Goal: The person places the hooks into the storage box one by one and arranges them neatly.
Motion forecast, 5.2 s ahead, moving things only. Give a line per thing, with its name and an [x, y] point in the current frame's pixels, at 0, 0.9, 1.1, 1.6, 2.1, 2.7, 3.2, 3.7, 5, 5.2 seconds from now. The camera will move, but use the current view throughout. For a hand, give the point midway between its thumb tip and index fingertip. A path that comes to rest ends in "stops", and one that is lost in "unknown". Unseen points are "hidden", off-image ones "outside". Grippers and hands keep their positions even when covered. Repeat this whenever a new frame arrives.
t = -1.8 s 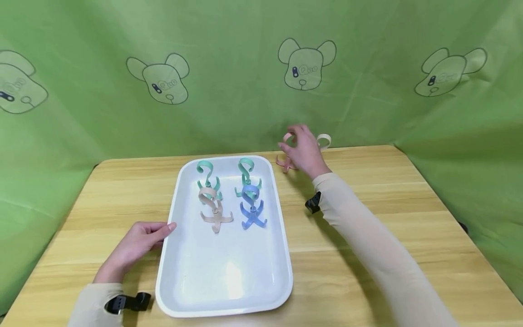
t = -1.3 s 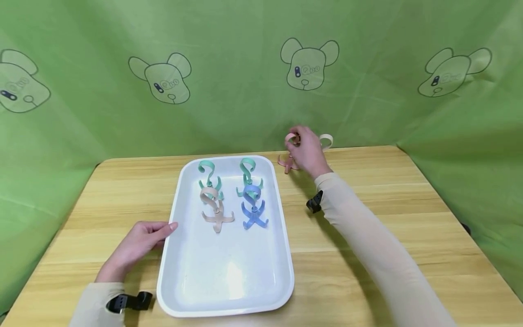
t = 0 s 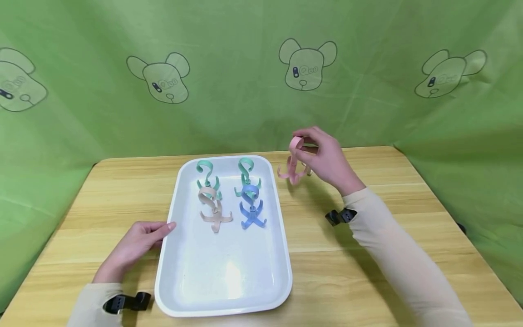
pink plastic four-prong hook: [293, 162] [298, 182] [299, 189] [291, 201] [282, 212] [264, 218] [244, 219] [226, 226] [213, 246] [213, 246]
right hand: [305, 144] [310, 163] [311, 169] [301, 183] [290, 196] [272, 202] [250, 203] [231, 214] [222, 234] [226, 230]

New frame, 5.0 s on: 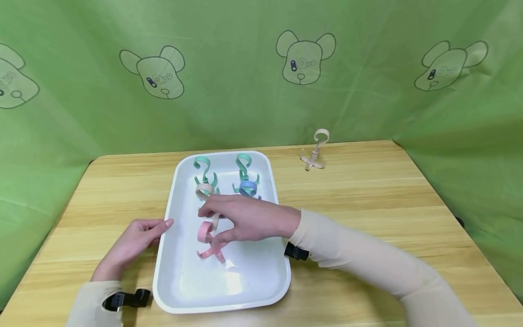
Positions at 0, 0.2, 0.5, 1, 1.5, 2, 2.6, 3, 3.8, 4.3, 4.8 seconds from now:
right hand: [219, 231] [223, 227] [228, 223] [239, 219] [262, 199] [284, 179] [300, 167] [315, 150] [329, 131] [333, 126] [332, 132]

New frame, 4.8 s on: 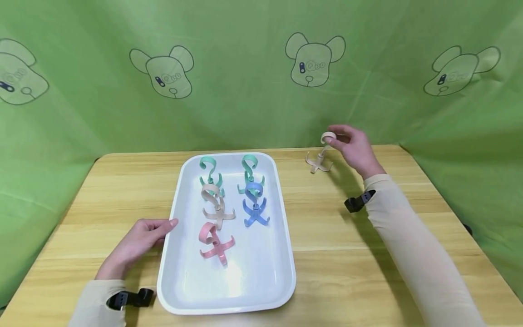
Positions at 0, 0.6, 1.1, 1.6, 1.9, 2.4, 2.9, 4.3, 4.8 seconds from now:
beige plastic four-prong hook: [323, 153] [323, 156] [324, 157] [325, 161] [325, 164] [323, 172] [319, 178] [286, 217] [270, 233]
right hand: [339, 135] [342, 139] [343, 138] [344, 140] [343, 144] [341, 151] [337, 158] [305, 196] [283, 212]

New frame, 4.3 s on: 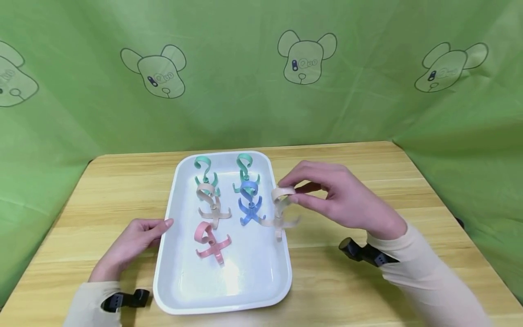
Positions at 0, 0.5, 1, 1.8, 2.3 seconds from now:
beige plastic four-prong hook: [279, 213] [264, 230] [254, 234] [253, 241] [253, 243]
right hand: [299, 193] [277, 209] [266, 216] [262, 227] [264, 228]

